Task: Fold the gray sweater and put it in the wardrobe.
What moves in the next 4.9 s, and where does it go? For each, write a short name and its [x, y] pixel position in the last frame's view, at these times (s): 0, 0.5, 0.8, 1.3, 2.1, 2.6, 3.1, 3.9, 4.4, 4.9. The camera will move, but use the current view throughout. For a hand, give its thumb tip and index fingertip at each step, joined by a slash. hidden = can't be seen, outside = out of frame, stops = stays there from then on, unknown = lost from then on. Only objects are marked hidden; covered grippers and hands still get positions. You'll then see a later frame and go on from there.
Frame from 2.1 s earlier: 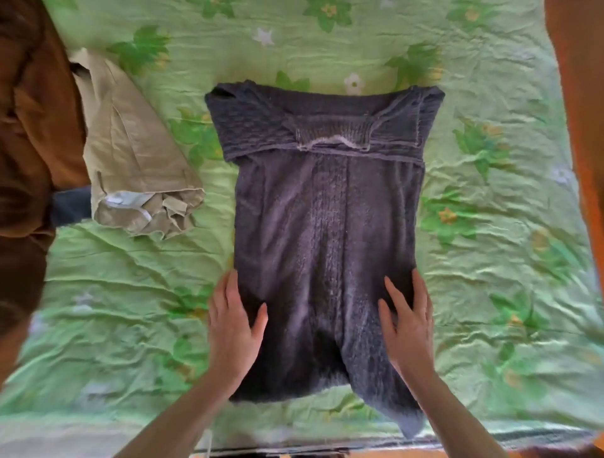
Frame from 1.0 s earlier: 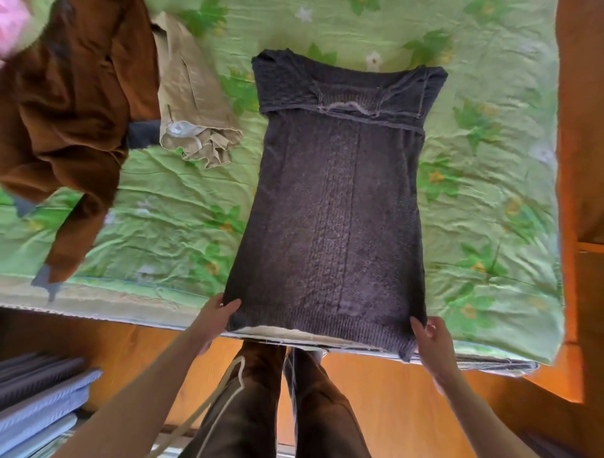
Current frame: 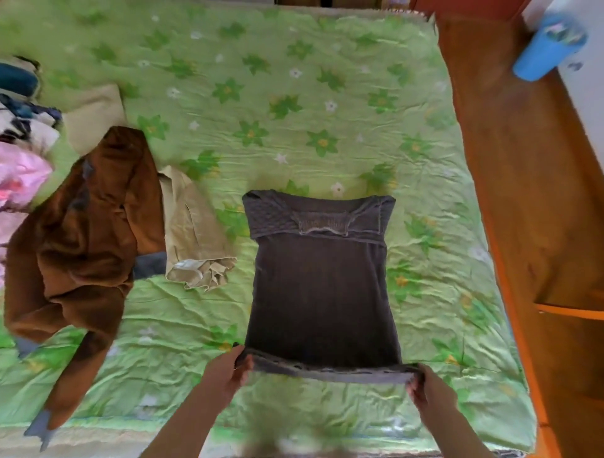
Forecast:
gray knit sweater: [323, 288] [322, 266] [320, 267] [317, 266] [326, 286] [325, 257] stops
left hand: [244, 352]/[247, 357] [249, 252]/[254, 255] [244, 252]/[252, 255] [271, 333]/[277, 306] [251, 316]/[261, 312] [246, 238]/[248, 229] [254, 219]/[251, 212] [305, 244]/[297, 224] [286, 241]/[277, 222] [336, 256]/[334, 236]
right hand: [414, 372]/[409, 371] [397, 263]/[397, 267] [389, 258]/[389, 255] [370, 335]/[366, 302] [404, 338]/[395, 324] [402, 240]/[400, 240] [389, 227]/[400, 223] [349, 246]/[357, 230] [374, 246]/[386, 231] [373, 248]/[377, 245]

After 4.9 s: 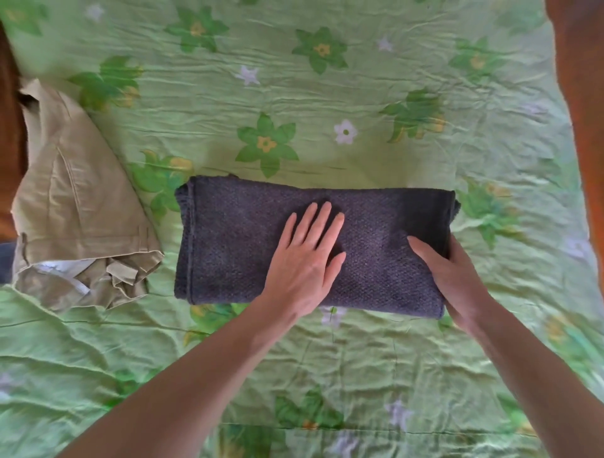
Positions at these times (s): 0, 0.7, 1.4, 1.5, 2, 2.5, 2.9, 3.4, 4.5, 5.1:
gray knit sweater: [319, 247] [236, 232] [234, 232] [236, 229] [239, 240] [260, 293] hidden hidden hidden hidden
left hand: [340, 250]/[337, 213] [219, 229]/[212, 214] [217, 233]/[192, 196] [217, 227]/[194, 191] [200, 204]/[200, 226] [148, 250]/[173, 198] unknown
right hand: [408, 239]/[414, 232] [262, 252]/[248, 226] [242, 245]/[259, 200] [242, 240]/[259, 195] [268, 224]/[296, 218] [340, 283]/[361, 246] unknown

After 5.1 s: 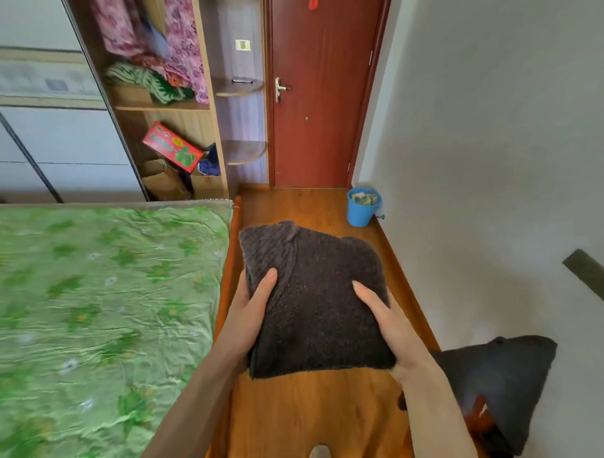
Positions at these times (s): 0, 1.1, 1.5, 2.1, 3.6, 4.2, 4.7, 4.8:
gray knit sweater: [318, 302] [258, 138] [246, 121] [234, 98] [129, 92] [90, 83] [42, 78] [37, 79]
left hand: [276, 270]/[267, 255] [235, 128]/[231, 129] [225, 111]/[221, 113] [217, 93]/[215, 93] [116, 89]/[110, 96] [82, 76]/[69, 85] [27, 73]/[15, 78] [19, 74]/[8, 78]
right hand: [354, 283]/[357, 269] [275, 121]/[278, 127] [259, 105]/[263, 113] [244, 86]/[245, 90] [130, 82]/[124, 87] [90, 73]/[84, 80] [41, 65]/[38, 75] [35, 66]/[33, 75]

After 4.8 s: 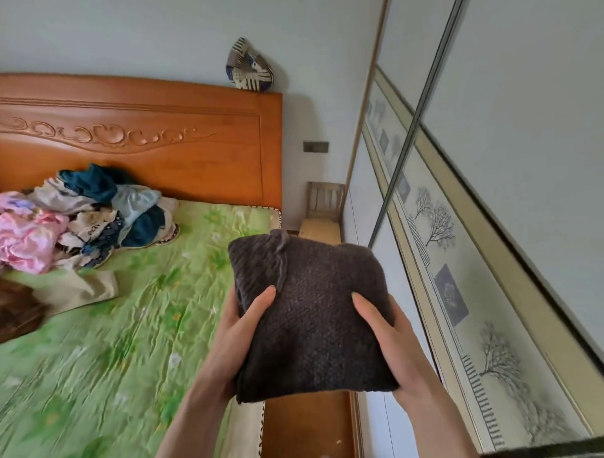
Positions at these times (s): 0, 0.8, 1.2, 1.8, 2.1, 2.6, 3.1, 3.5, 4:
gray knit sweater: [313, 318] [343, 186] [359, 169] [363, 164] [364, 168] [370, 170] [377, 191] [391, 204] [423, 211]
white sliding wardrobe door: [500, 250] [500, 250] [488, 122] [507, 139] [512, 155] [533, 181] [570, 241] outside outside
left hand: [273, 290]/[264, 270] [321, 161]/[311, 163] [342, 144]/[337, 145] [350, 135]/[347, 141] [350, 141]/[348, 145] [356, 142]/[358, 147] [364, 159]/[369, 167] [377, 165]/[385, 177] [408, 169]/[420, 188]
right hand: [350, 295]/[357, 283] [391, 160]/[392, 163] [412, 139]/[417, 127] [427, 162]/[433, 129] [433, 171]/[439, 137] [445, 189]/[456, 158] [462, 217]/[479, 184] [482, 252]/[508, 221] [519, 313]/[557, 282]

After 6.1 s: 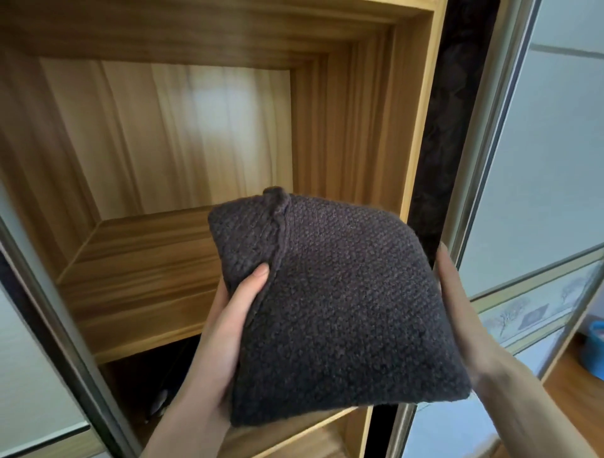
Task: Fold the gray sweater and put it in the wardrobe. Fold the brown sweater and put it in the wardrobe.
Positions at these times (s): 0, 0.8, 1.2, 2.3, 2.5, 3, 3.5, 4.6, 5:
gray knit sweater: [340, 307] [289, 253] [292, 259] [346, 256] hidden hidden hidden hidden hidden
white sliding wardrobe door: [528, 227] [497, 247] [497, 247] [497, 247] [497, 247] [497, 247] [497, 247] hidden hidden
left hand: [266, 241]/[241, 257] [259, 225]/[228, 243] [277, 224]/[258, 206] [501, 336]/[492, 301] [591, 356]/[580, 323] outside outside outside outside
right hand: [437, 244]/[369, 270] [312, 215]/[331, 220] [290, 225]/[294, 207] outside outside outside outside outside outside

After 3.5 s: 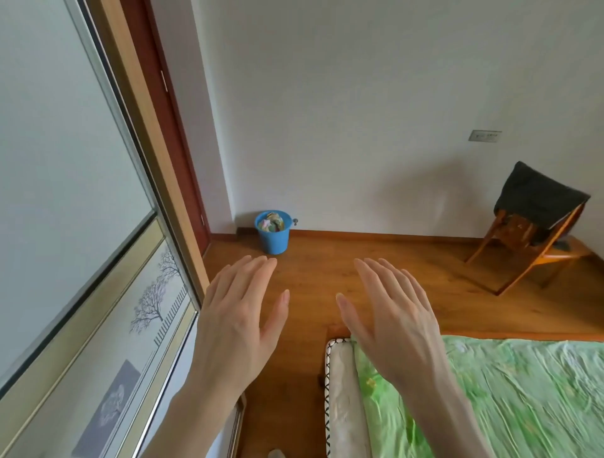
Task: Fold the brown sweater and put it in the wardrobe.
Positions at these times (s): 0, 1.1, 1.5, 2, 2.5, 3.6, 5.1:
left hand: [282, 292]/[271, 263] [366, 141]/[367, 137] [406, 131]/[409, 131] [464, 126]/[470, 129] [535, 138]/[544, 139] outside outside
right hand: [344, 295]/[360, 265] [388, 154]/[403, 151] [427, 145]/[444, 145] [480, 136]/[500, 136] [549, 144]/[573, 144] outside outside

